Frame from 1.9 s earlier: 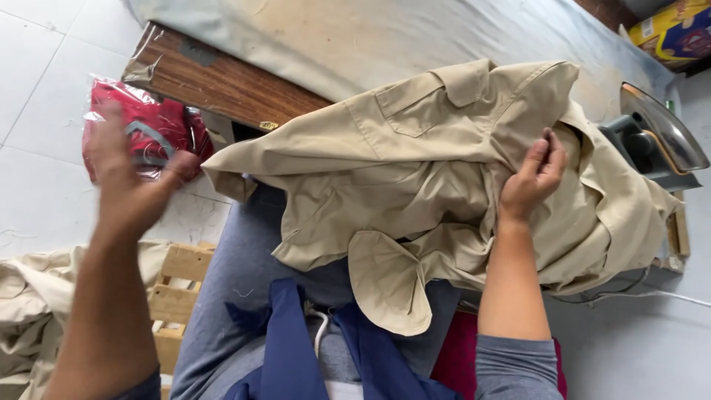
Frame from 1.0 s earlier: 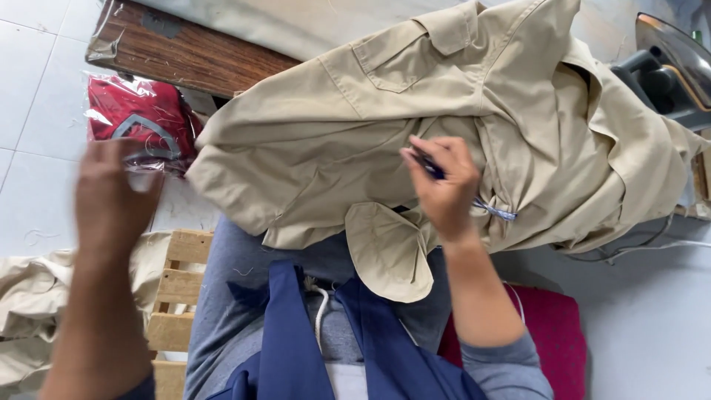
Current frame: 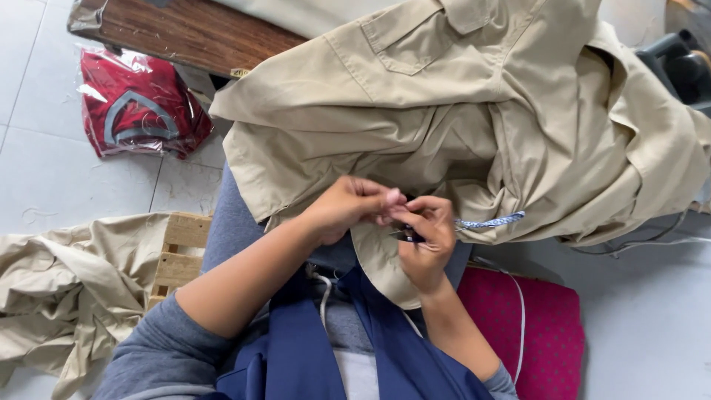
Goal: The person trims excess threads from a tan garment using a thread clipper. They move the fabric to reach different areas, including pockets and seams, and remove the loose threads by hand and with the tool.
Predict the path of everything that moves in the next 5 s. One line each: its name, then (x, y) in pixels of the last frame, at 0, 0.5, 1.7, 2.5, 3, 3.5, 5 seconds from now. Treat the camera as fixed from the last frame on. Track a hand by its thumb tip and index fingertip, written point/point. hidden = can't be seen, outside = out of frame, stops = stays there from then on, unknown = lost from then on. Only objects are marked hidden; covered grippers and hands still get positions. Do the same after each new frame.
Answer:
tan shirt with flap pockets: (467, 117) (467, 117) (462, 124) (462, 125) (459, 130) (461, 137) (455, 155)
blue thread clipper on a patterned ribbon: (409, 233) (422, 243) (441, 232) (440, 236) (437, 240) (436, 242) (539, 243)
left hand: (397, 199)/(402, 198) (282, 232)/(303, 221) (321, 169)/(298, 148) (307, 141)/(308, 137) (296, 152)/(293, 150) (318, 169)/(317, 162) (175, 208)/(169, 147)
right hand: (398, 210)/(391, 215) (390, 238)/(400, 227) (420, 220)/(428, 218) (419, 224)/(427, 223) (417, 227)/(425, 227) (417, 230)/(425, 228) (525, 226)/(533, 225)

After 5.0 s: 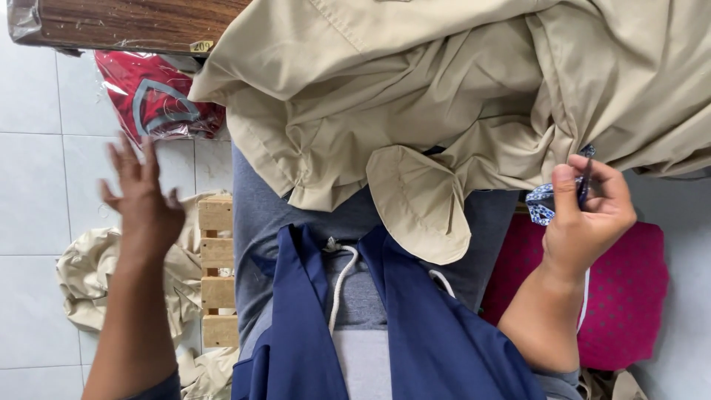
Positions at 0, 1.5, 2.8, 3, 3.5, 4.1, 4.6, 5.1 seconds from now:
tan shirt with flap pockets: (467, 83) (472, 88) (480, 92) (480, 92) (480, 93) (483, 93) (479, 94) (475, 96)
blue thread clipper on a patterned ribbon: (584, 183) (506, 181) (462, 218) (460, 220) (458, 222) (459, 221) (480, 233) (431, 229)
left hand: (174, 195)/(148, 134) (411, 211)/(416, 173) (415, 212)/(414, 176) (413, 214)/(415, 178) (416, 216)/(417, 181) (426, 221)/(425, 183) (427, 219)/(430, 177) (395, 225)/(427, 173)
right hand: (565, 163)/(577, 160) (470, 194)/(491, 146) (465, 226)/(469, 200) (462, 227)/(465, 202) (459, 226)/(459, 207) (455, 226)/(460, 202) (438, 221)/(458, 192) (434, 200)/(420, 206)

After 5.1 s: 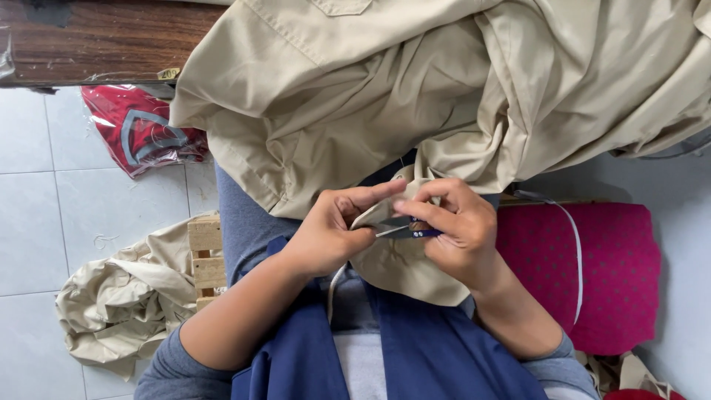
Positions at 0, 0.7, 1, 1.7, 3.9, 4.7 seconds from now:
tan shirt with flap pockets: (444, 100) (442, 101) (444, 99) (459, 92) (549, 113) (535, 122)
blue thread clipper on a patterned ribbon: (411, 230) (582, 206) (451, 173) (710, 217) hidden (512, 0)
left hand: (378, 230)/(403, 177) (401, 275)/(396, 272) (400, 291)/(401, 276) (354, 216)/(355, 180) (423, 119)/(416, 120) (354, 272)/(355, 246)
right hand: (412, 203)/(397, 209) (558, 175)/(544, 190) (417, 165)/(422, 141) (674, 194)/outside unknown

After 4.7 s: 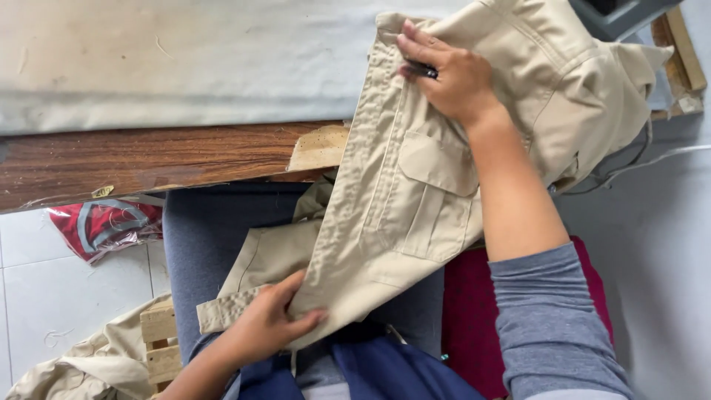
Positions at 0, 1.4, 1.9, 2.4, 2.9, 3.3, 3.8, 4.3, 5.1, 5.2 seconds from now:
tan shirt with flap pockets: (455, 161) (457, 134) (452, 138) (457, 134) (458, 125) (461, 126) (459, 125) (450, 117) stops
blue thread clipper on a patterned ribbon: (421, 70) (447, 67) (431, 73) (498, 98) (472, 155) (462, 155) (457, 153) (492, 137) (496, 159) (482, 166)
left hand: (321, 313)/(321, 288) (384, 59)/(401, 61) (387, 60)/(403, 63) (364, 7)/(373, 7) (417, 131)/(431, 119) (428, 121)/(415, 119) (418, 132)/(413, 126) (437, 106)/(429, 111) (413, 91)/(423, 70) (412, 129)/(426, 106)
right hand: (399, 69)/(397, 44) (442, 73)/(444, 38) (430, 77)/(424, 55) (486, 97)/(492, 80) (465, 154)/(471, 134) (453, 154)/(459, 135) (448, 151)/(452, 134) (480, 130)/(488, 116) (487, 154)/(498, 141) (470, 159)/(481, 146)

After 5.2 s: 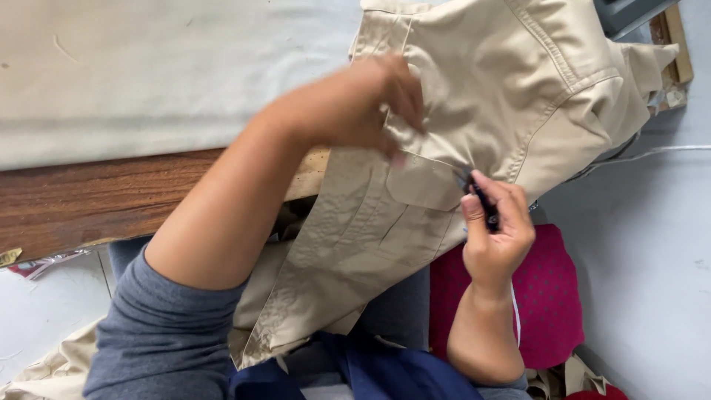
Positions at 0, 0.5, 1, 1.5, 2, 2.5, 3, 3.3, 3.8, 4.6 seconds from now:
tan shirt with flap pockets: (450, 150) (447, 148) (445, 148) (447, 147) (442, 147) (444, 148) (460, 158) (454, 170) (444, 171) (437, 171)
blue thread clipper on a patterned ribbon: (480, 198) (448, 201) (419, 192) (427, 206) (402, 206) (403, 206) (490, 226) (486, 221) (471, 204) (471, 206)
left hand: (403, 158)/(419, 132) (389, 157)/(384, 155) (377, 140)/(382, 148) (370, 174)/(378, 169) (371, 153)/(367, 162) (373, 154)/(372, 164) (440, 115)/(473, 95) (425, 197)/(446, 191) (414, 205)/(446, 183) (410, 207)/(444, 184)
right hand: (467, 190)/(478, 174) (437, 198)/(445, 180) (412, 187)/(415, 174) (416, 202)/(430, 195) (394, 200)/(404, 201) (396, 200)/(405, 203) (483, 219)/(497, 213) (479, 217)/(494, 209) (467, 200)/(474, 193) (470, 203)/(478, 197)

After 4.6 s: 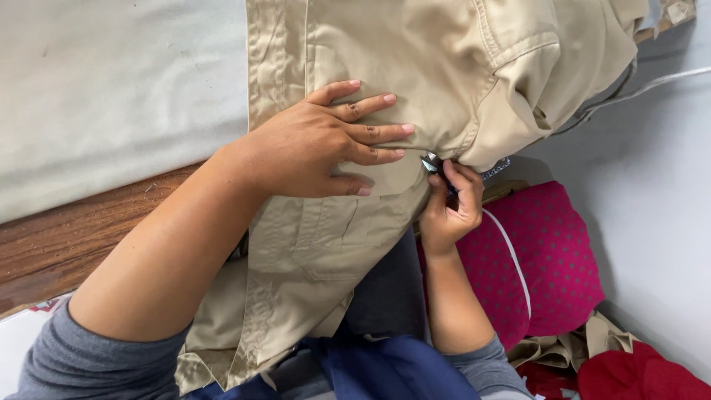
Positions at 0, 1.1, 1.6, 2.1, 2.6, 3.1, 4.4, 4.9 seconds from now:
tan shirt with flap pockets: (394, 144) (394, 144) (376, 137) (373, 135) (371, 133) (369, 131) (352, 144) (350, 144)
blue thread clipper on a patterned ribbon: (441, 176) (448, 175) (420, 111) (509, 181) (503, 167) (370, 214) (349, 253) (365, 238)
left hand: (365, 190)/(399, 159) (363, 192)/(394, 163) (332, 82)/(334, 60) unknown
right hand: (439, 173)/(447, 165) (446, 172)/(450, 167) (413, 100)/(423, 86) (495, 166)/(487, 179) (481, 153)/(485, 145) (345, 203)/(341, 200) (309, 245)/(315, 240) (334, 233)/(341, 241)

